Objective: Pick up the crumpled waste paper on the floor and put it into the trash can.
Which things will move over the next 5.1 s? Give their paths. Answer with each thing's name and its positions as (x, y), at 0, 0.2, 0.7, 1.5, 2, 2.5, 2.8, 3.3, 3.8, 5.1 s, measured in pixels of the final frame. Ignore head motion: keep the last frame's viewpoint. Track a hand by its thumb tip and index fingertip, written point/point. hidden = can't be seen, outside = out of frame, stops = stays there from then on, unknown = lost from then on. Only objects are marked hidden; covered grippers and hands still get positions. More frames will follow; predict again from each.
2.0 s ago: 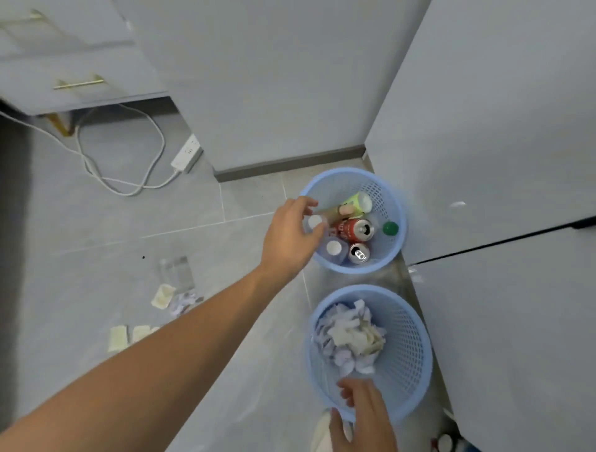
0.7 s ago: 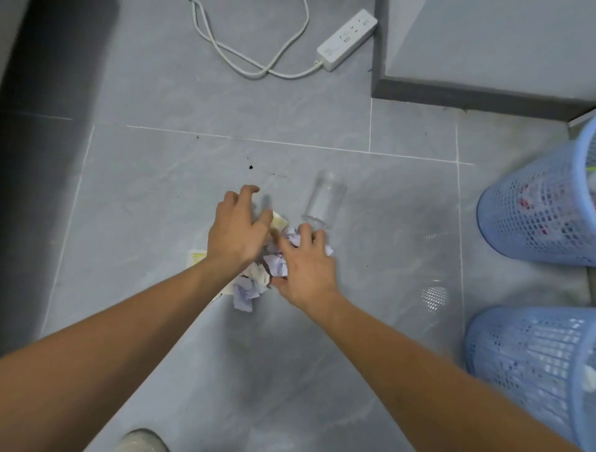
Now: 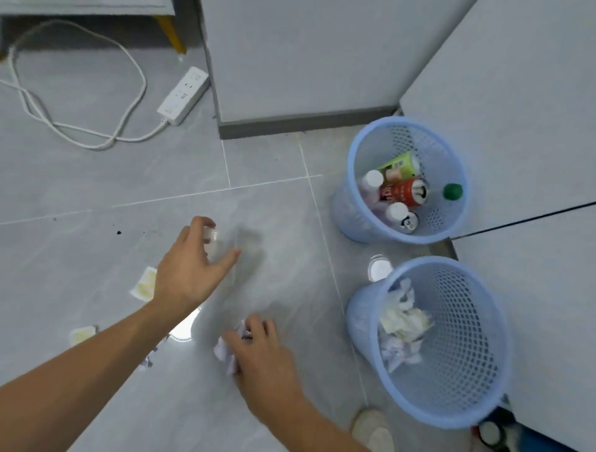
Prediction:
clear plastic cup: (217, 246) (334, 178) (452, 142) hidden hidden hidden hidden hidden hidden hidden
wad of crumpled lilac-white paper: (233, 346) (325, 376) (488, 323) hidden hidden hidden hidden hidden hidden hidden
bunch of flat yellowish wrappers: (82, 335) (82, 335) (82, 335) (82, 335) (104, 337) (113, 352) (105, 368) (62, 399) (47, 412) outside
white tissue with yellowish wrapper: (123, 338) (123, 338) (123, 338) (123, 338) (139, 329) (140, 325) (141, 328) (147, 338) (124, 376) outside
small crumpled lilac paper: (149, 358) (149, 358) (149, 358) (149, 358) (149, 358) (141, 349) (141, 350) (107, 370) (107, 370) outside
left hand: (241, 249)/(216, 229) (355, 192)/(320, 157) (438, 177)/(427, 139) (30, 405)/(24, 385) (125, 373)/(111, 326) (112, 372)/(113, 356) (95, 391)/(107, 363) (43, 379)/(45, 380) (32, 387)/(30, 392) outside
right hand: (236, 364)/(226, 342) (281, 407)/(273, 371) (425, 336)/(434, 305) (145, 376)/(145, 334) (133, 364)/(122, 291) (146, 347)/(133, 332) (165, 339)/(140, 334) (148, 340)/(145, 340) (151, 377)/(132, 376) outside

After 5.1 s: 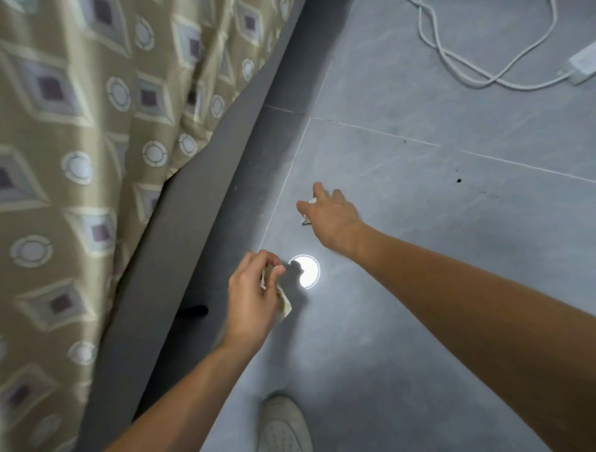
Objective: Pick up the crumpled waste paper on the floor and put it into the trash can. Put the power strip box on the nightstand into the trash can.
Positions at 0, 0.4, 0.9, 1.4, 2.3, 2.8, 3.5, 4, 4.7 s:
bunch of flat yellowish wrappers: (278, 296) (377, 317) hidden outside hidden hidden hidden hidden hidden
white tissue with yellowish wrapper: (309, 209) (427, 270) hidden hidden hidden hidden hidden hidden hidden
small crumpled lilac paper: (307, 219) (439, 274) hidden outside hidden hidden hidden hidden hidden
left hand: (277, 269)/(281, 273) (379, 275)/(385, 282) unknown
right hand: (323, 219)/(305, 204) (448, 301)/(420, 276) unknown

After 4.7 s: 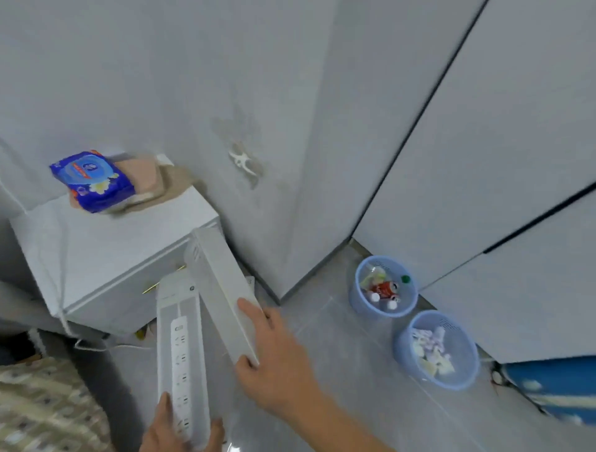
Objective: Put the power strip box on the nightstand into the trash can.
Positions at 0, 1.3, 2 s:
box printed with power strip picture: (182, 363) (450, 348) (445, 349)
long plain white box: (226, 294) (471, 380) (466, 369)
left hand: (225, 392)/(152, 381) (466, 377)/(442, 352) (459, 349)/(444, 356)
right hand: (244, 358)/(241, 300) (469, 375)/(476, 363) (467, 370)/(469, 364)

